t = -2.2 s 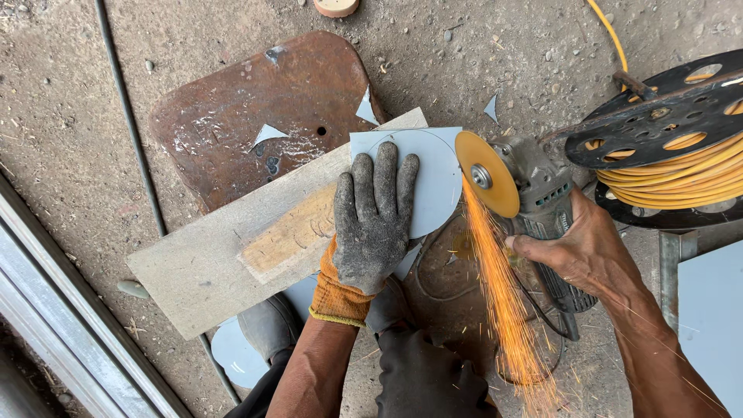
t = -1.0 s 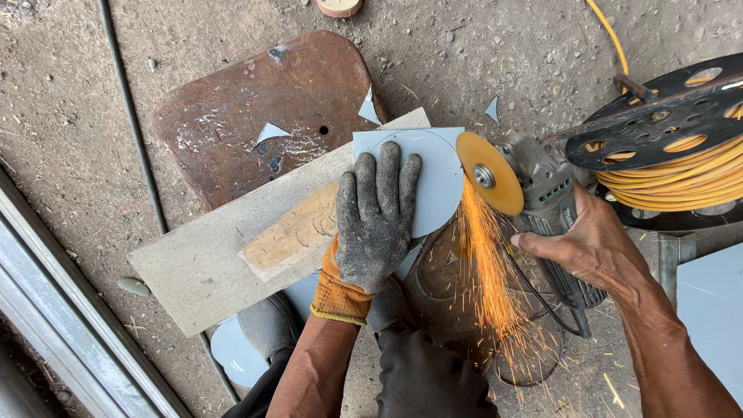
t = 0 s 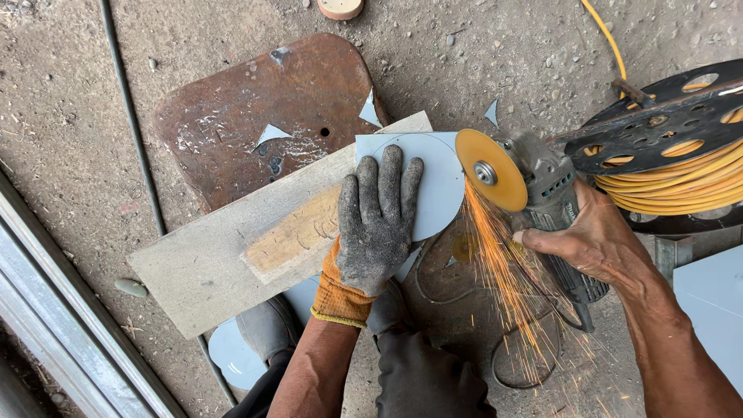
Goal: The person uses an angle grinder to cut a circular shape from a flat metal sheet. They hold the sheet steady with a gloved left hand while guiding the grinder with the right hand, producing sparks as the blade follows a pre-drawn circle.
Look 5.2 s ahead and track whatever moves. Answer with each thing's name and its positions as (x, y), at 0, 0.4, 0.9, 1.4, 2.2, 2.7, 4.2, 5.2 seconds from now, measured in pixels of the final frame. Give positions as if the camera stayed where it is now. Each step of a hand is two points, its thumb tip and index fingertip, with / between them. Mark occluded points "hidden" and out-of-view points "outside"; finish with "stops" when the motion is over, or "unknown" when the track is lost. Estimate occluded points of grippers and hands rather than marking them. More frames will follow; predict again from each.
angle grinder with yellow disc: (549, 202) (548, 199) (549, 198) (566, 217) (564, 215) (561, 216) (548, 222) (545, 219)
left hand: (409, 201)/(413, 159) (405, 203)/(411, 160) (406, 203)/(414, 160) (402, 209)/(407, 157) (408, 202)/(437, 154) (408, 204)/(425, 156) (410, 200)/(417, 161) (411, 200)/(417, 161)
right hand: (526, 243)/(538, 172) (523, 240)/(542, 168) (524, 240)/(532, 175) (539, 258)/(542, 200) (533, 256)/(544, 205) (529, 256)/(539, 207) (515, 264)/(532, 201) (514, 258)/(534, 193)

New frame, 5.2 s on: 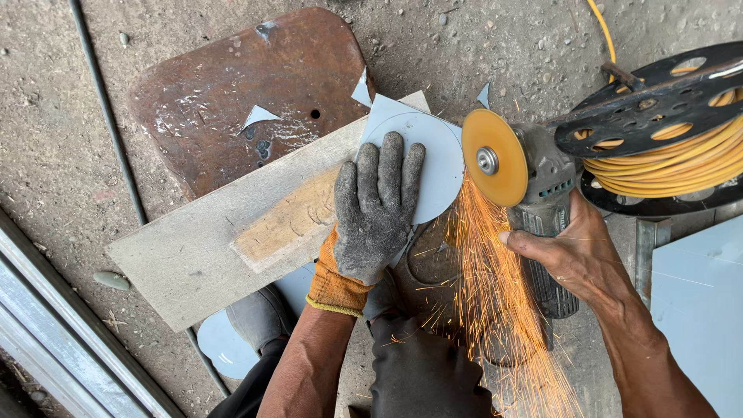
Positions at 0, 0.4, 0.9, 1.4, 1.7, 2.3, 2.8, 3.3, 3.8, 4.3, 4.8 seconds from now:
angle grinder with yellow disc: (539, 202) (539, 207) (535, 195) (545, 203) (553, 209) (543, 199) (543, 199) (544, 202) stops
pale blue metal sheet with drawn circle: (410, 161) (408, 162) (404, 160) (401, 174) (410, 159) stops
left hand: (404, 185)/(411, 144) (397, 184)/(408, 146) (375, 189)/(390, 156) (367, 200)/(376, 161) (393, 182)/(404, 142) (397, 180)/(407, 144) stops

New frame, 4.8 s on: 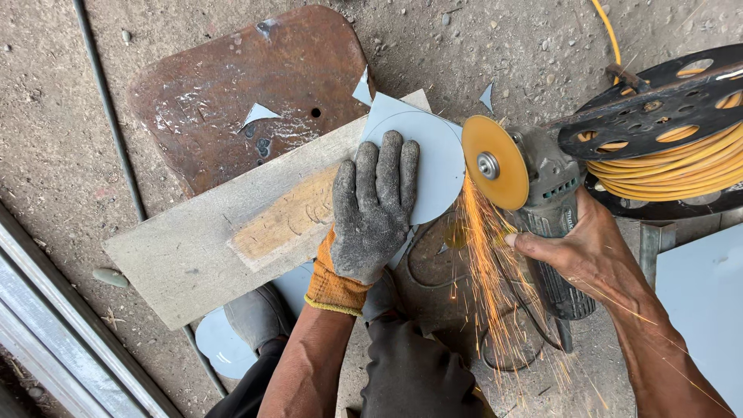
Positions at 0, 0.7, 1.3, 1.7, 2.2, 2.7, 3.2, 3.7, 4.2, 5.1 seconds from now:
angle grinder with yellow disc: (549, 206) (549, 201) (551, 204) (553, 201) (548, 193) (549, 188) (547, 184) (545, 187) (559, 186) (548, 175)
right hand: (517, 243)/(534, 179) (518, 241)/(534, 183) (518, 243)/(534, 183) (522, 241)/(536, 174) (519, 234)/(541, 163) (522, 234)/(548, 153) (518, 232)/(541, 146) (511, 230)/(544, 147) (530, 230)/(544, 159) (524, 222)/(553, 153)

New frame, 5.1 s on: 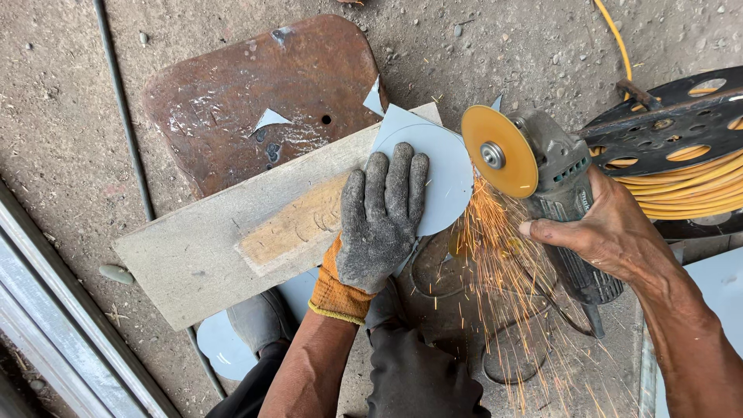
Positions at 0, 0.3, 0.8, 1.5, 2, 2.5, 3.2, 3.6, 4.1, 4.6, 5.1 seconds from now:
angle grinder with yellow disc: (557, 190) (558, 188) (559, 184) (585, 212) (572, 195) (563, 197) (557, 195) (554, 201) (569, 195) (566, 194) (564, 190)
left hand: (407, 192)/(416, 155) (405, 193)/(416, 155) (405, 197)/(413, 159) (392, 197)/(410, 163) (406, 200)/(422, 165) stops
right hand: (531, 238)/(562, 168) (532, 236)/(554, 168) (535, 236)/(581, 180) (555, 256)/(584, 181) (544, 247)/(562, 174) (536, 244)/(557, 171) (527, 242)/(553, 172) (528, 248)/(550, 168) (542, 241)/(558, 173) (543, 239)/(563, 168) (539, 235)/(569, 165)

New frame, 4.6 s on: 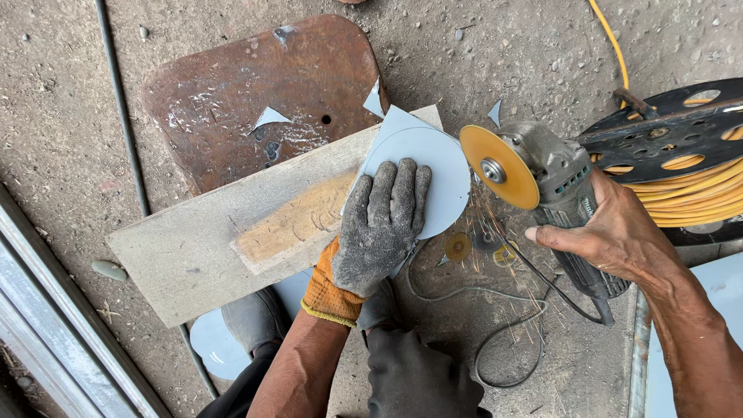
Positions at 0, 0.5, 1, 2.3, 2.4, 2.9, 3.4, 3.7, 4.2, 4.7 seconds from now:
angle grinder with yellow disc: (563, 197) (561, 193) (561, 193) (560, 185) (562, 186) (566, 189) (563, 191) (562, 192) (562, 181) (581, 195)

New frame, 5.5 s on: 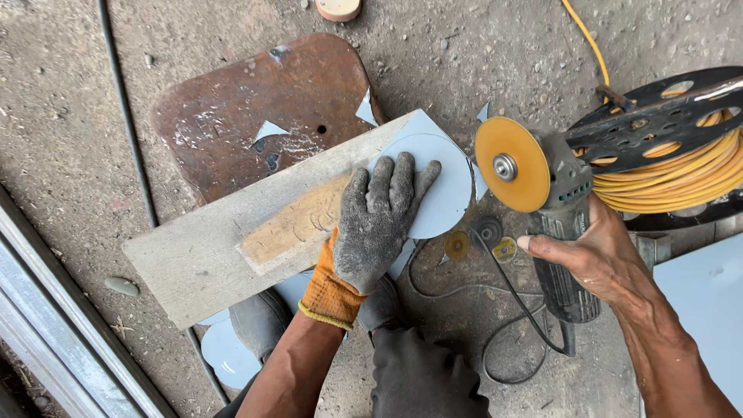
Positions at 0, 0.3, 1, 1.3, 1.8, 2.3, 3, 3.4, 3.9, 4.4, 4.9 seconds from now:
angle grinder with yellow disc: (557, 209) (555, 214) (541, 209) (542, 208) (540, 209) (541, 200) (543, 194) (552, 206) (547, 199) stops
left hand: (402, 200)/(425, 160) (402, 204)/(411, 164) (394, 201)/(400, 167) stops
right hand: (527, 250)/(539, 189) (525, 253)/(539, 199) (511, 250)/(531, 183) (513, 249)/(536, 181) (514, 247)/(537, 180) (514, 241)/(532, 173) (517, 234)/(539, 174) (531, 248)/(546, 186) (526, 236)/(545, 163) (530, 243)/(553, 174) (528, 239)/(544, 173)

